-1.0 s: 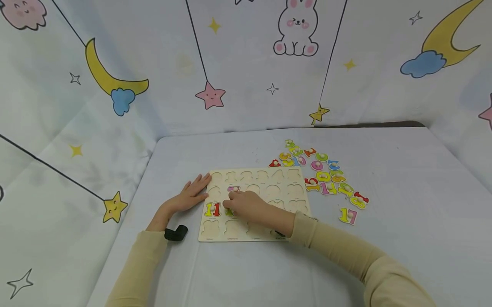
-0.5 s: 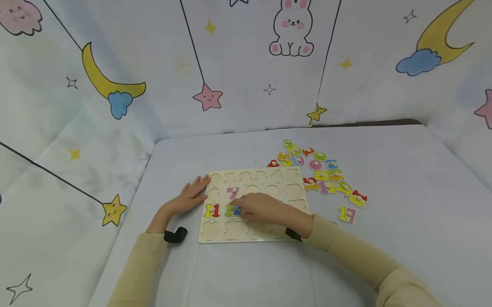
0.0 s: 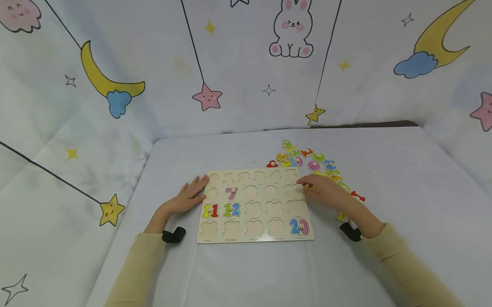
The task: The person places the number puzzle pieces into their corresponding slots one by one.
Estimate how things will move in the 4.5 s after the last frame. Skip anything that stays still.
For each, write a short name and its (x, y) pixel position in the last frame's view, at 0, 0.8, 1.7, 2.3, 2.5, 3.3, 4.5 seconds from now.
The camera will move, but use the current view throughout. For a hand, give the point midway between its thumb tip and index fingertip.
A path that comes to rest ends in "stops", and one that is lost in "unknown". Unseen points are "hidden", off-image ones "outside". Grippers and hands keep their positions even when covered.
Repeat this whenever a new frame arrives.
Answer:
pink and yellow number 14 piece: (326, 188) (325, 188) (326, 189) (324, 191) (313, 190) (275, 207) (274, 208)
right hand: (301, 190) (328, 190) (333, 190) (331, 193) (321, 192) (280, 204) (282, 211)

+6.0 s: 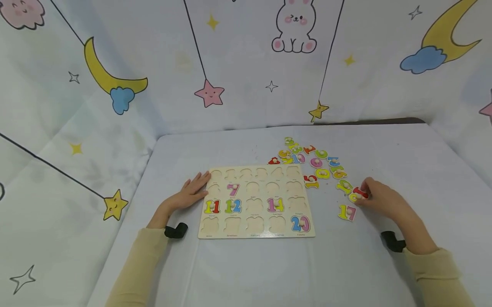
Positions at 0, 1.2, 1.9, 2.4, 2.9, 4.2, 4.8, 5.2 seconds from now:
red and yellow number 18 piece: (358, 195) (274, 210) (256, 224) stops
right hand: (361, 199) (277, 206) (257, 218) (256, 220) (256, 223) (319, 205) (348, 214) (347, 215)

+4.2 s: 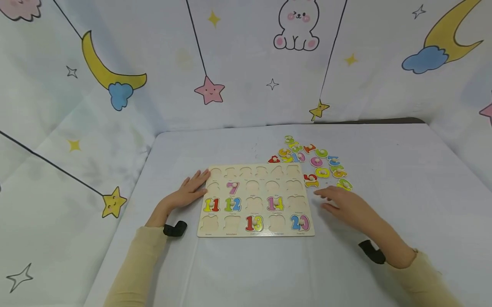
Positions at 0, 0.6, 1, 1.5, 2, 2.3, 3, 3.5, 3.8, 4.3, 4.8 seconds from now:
yellow and pink number 17 piece: hidden (347, 212) (348, 211) (347, 210) (347, 212) (346, 210) (328, 184) (272, 190) (254, 192) (238, 206) (233, 220)
right hand: (319, 205) (348, 213) (347, 215) (347, 213) (352, 212) (352, 208) (335, 182) (279, 184) (260, 188) (244, 201) (238, 214)

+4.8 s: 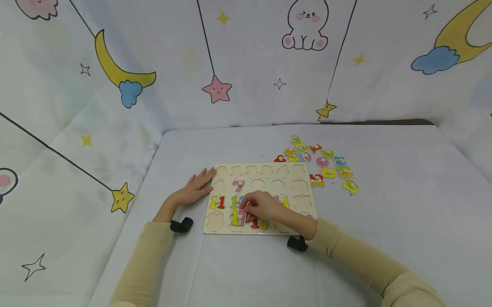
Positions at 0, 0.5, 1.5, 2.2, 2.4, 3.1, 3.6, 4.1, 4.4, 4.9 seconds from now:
right hand: (244, 211) (241, 217) (243, 224) (306, 188) (344, 180) (350, 186) (350, 185) (353, 188) (359, 188) (348, 183)

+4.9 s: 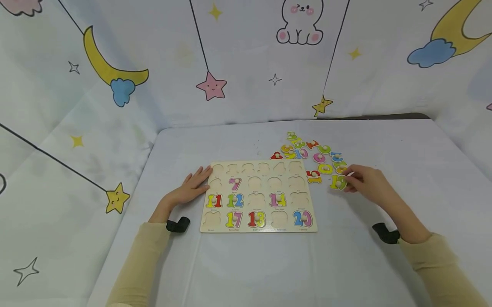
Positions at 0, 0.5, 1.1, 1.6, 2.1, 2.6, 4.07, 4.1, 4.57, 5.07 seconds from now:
yellow and green number 19 piece: (338, 182) (297, 186) (281, 198) (279, 217) stops
orange and red number 15 piece: (314, 177) (314, 177) (314, 177) (314, 177) (314, 177) (314, 177) (314, 177) (311, 176) (316, 181) (323, 186)
right hand: (345, 180) (304, 182) (287, 194) (285, 212) (285, 217) (284, 218) (308, 177) (308, 177) (315, 184) (322, 189)

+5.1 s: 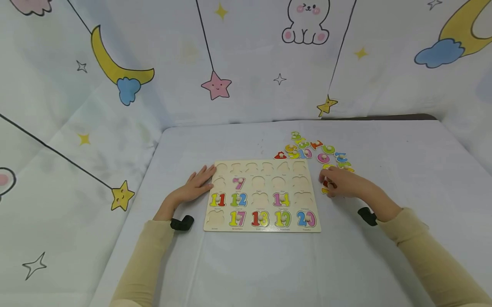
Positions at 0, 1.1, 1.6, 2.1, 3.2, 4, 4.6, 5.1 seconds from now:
orange and red number 15 piece: (327, 187) (328, 190) (327, 189) (327, 189) (330, 188) (304, 199) stops
right hand: (326, 190) (326, 192) (325, 191) (325, 190) (331, 186) (309, 192) (308, 194) (309, 198)

